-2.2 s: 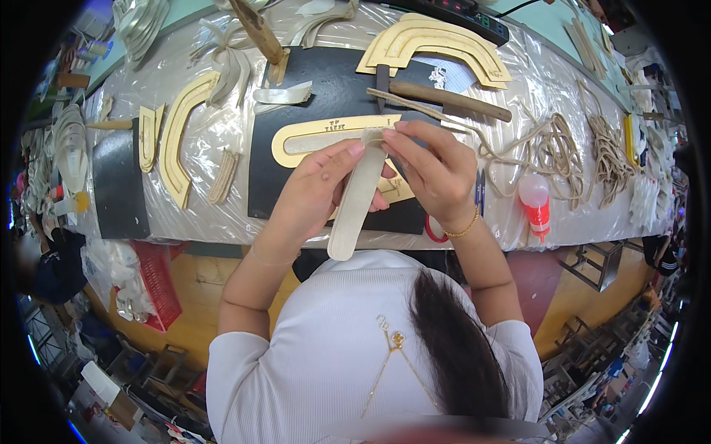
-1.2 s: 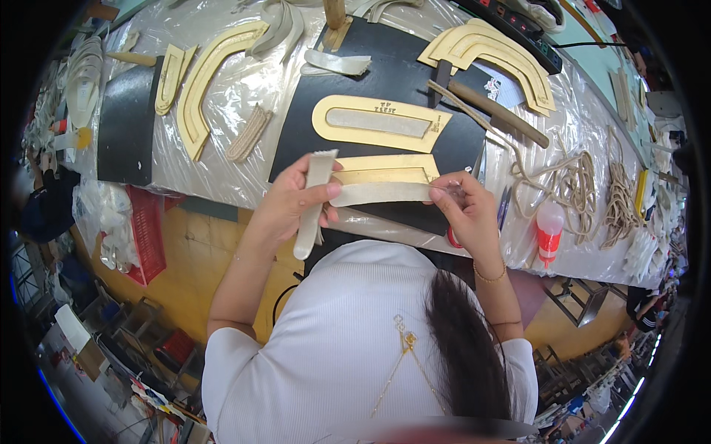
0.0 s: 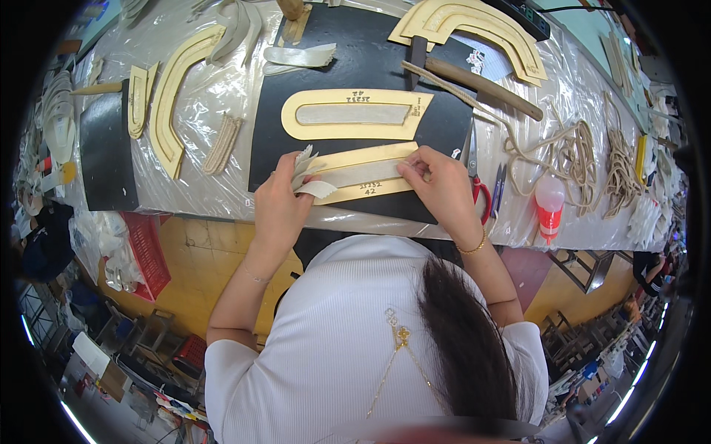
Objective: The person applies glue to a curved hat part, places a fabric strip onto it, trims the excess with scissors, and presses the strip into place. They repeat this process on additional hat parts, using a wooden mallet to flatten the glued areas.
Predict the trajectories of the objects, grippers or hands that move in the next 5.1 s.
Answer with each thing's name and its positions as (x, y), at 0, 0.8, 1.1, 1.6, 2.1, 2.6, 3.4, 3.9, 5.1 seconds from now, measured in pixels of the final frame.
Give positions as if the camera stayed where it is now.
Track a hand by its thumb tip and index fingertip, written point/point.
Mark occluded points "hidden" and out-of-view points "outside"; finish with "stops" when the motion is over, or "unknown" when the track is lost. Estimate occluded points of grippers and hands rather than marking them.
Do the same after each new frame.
bundle of short beige fabric strips: (306, 175) (286, 165) (262, 174) (306, 52) (306, 59) (289, 79) (309, 90) (321, 61) (155, 99)
small stack of pale fabric strips: (300, 55) (300, 55) (300, 55) (303, 59) (307, 63) (292, 83) (312, 92) (322, 63) hidden
bundle of long curved fabric strips: (241, 28) (241, 28) (241, 28) (241, 28) (241, 28) (241, 28) (241, 28) (241, 28) (181, 53)
left hand: (316, 178)/(300, 155) (307, 176)/(292, 152) (272, 147)/(274, 141) (308, 58)/(307, 44) (294, 77)/(289, 53) (283, 90)/(282, 65) (296, 102)/(295, 80) (310, 75)/(304, 50) (143, 91)/(152, 82)
right hand: (400, 168)/(412, 165) (424, 156)/(431, 141) (532, 172)/(520, 167) (556, 212)/(548, 208) (575, 308)/(577, 300) (512, 276)/(505, 279) (617, 255)/(618, 250) (437, 76)/(437, 50) (173, 53)/(167, 52)

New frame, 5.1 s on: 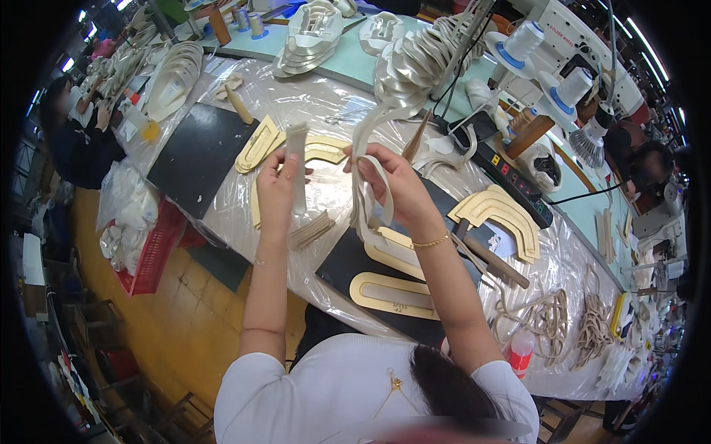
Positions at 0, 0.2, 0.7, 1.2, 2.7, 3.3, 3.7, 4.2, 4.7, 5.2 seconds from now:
bundle of short beige fabric strips: (297, 164) (324, 170) (359, 212) (366, 241) (388, 231) (377, 234) (432, 207) (473, 227) (472, 241) (479, 244)
bundle of long curved fabric strips: (364, 166) (351, 198) (372, 198) (381, 238) (399, 223) (394, 211) (446, 189) (481, 237) (479, 253) (490, 255)
left hand: (295, 153)/(299, 150) (320, 158)/(326, 158) (368, 208)/(365, 181) (381, 236)/(386, 205) (380, 224)/(382, 203) (381, 219)/(384, 197) (424, 230)/(436, 213) (455, 239)/(462, 199) (445, 243)/(452, 223) (467, 267)/(474, 231)
right hand: (355, 160)/(342, 150) (348, 185)/(345, 178) (367, 195)/(374, 192) (419, 190)/(408, 182) (394, 236)/(403, 231) (421, 268)/(431, 260) (505, 243)/(499, 210) (508, 268)/(493, 195) (498, 247)/(497, 206) (492, 236)/(494, 207)

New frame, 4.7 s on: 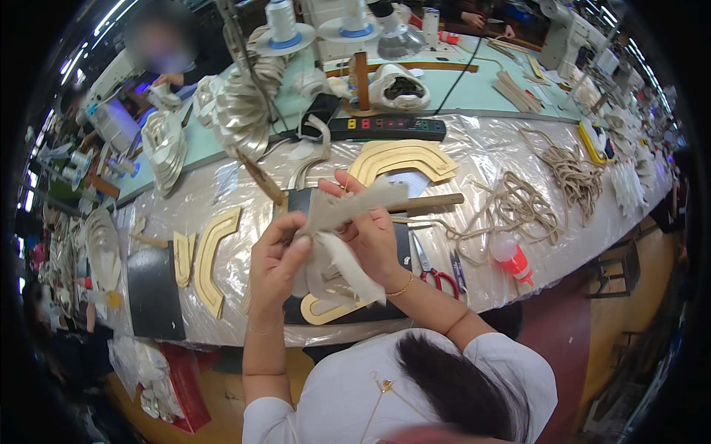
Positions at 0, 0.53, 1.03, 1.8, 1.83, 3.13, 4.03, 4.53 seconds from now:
bundle of short beige fabric strips: (331, 220) (350, 214) (346, 220) (324, 228) (325, 226) (344, 247) (487, 129) hidden
bundle of long curved fabric strips: (333, 228) (355, 217) (349, 222) (339, 222) (342, 220) (346, 255) (481, 138) hidden
left hand: (307, 239)/(306, 219) (348, 242)/(336, 207) (327, 249)/(332, 216) (337, 222)/(327, 205) (337, 221)/(327, 208) (334, 228)/(330, 222) (298, 267)/(299, 258) (308, 266)/(307, 255)
right hand: (352, 207)/(336, 172) (353, 198)/(347, 171) (348, 197)/(341, 182) (370, 236)/(355, 189) (372, 243)/(355, 190) (363, 245)/(359, 221) (507, 112)/(504, 102) (455, 82)/(461, 75)

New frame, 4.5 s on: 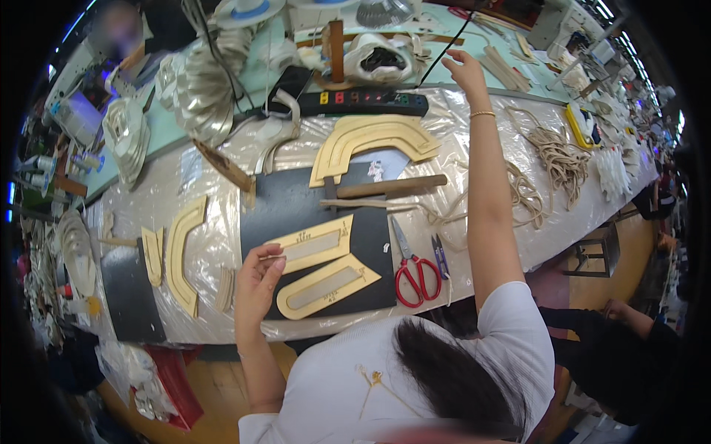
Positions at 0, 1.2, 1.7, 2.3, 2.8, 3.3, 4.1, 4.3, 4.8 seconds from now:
long beige braided cord: (520, 194) (475, 201) (450, 215) (364, 213) (398, 215) (568, 78) (407, 215) (295, 277) (364, 252)
right hand: (440, 55)/(447, 48) (377, 211)/(378, 199) (337, 243)/(339, 239) (421, 212)/(418, 203) (398, 211)/(388, 198) (650, 110)/(653, 109) (317, 262)/(293, 241) (305, 279)/(304, 275) (469, 221)/(470, 215)

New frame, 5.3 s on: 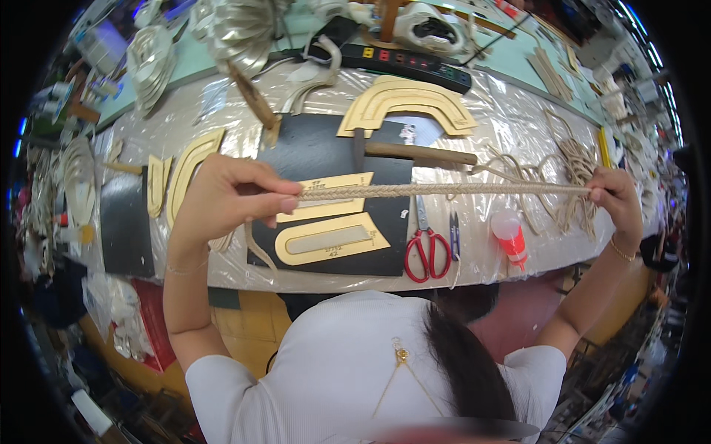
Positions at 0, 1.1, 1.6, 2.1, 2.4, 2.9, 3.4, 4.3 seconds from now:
long beige braided cord: (439, 190) (443, 179) (430, 200) (360, 209) (358, 212) (350, 206) (364, 188) (313, 200)
left hand: (291, 204)/(293, 190) (306, 186)/(307, 183) (301, 202)/(301, 198) (347, 219)/(346, 210) (334, 221)/(335, 211) (326, 214)/(326, 203) (282, 205)/(278, 190) (290, 230)/(283, 212)
right hand: (587, 195)/(585, 192) (592, 176)/(591, 174) (354, 209)/(349, 195) (360, 214)/(361, 208) (367, 217)/(370, 205) (371, 214)/(371, 202) (385, 196)/(381, 187) (329, 203)/(330, 195)

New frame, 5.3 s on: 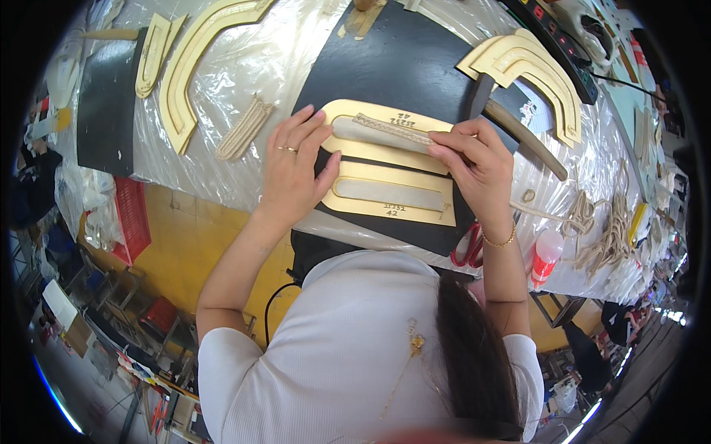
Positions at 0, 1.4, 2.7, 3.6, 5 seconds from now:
long beige braided cord: (405, 133) (403, 126) (388, 121) (404, 131) (418, 137)
yellow slotted template marked TP: (386, 137) (384, 119) (376, 120) (382, 122) (387, 124)
left hand: (334, 152)/(331, 127) (387, 175)/(383, 135) (370, 172)/(356, 134) (373, 167)/(376, 119) (411, 176)/(431, 144)
right hand: (429, 149)/(433, 134) (425, 147)/(430, 133) (413, 135)/(414, 120) (421, 141)/(424, 133) (453, 155)/(456, 146)

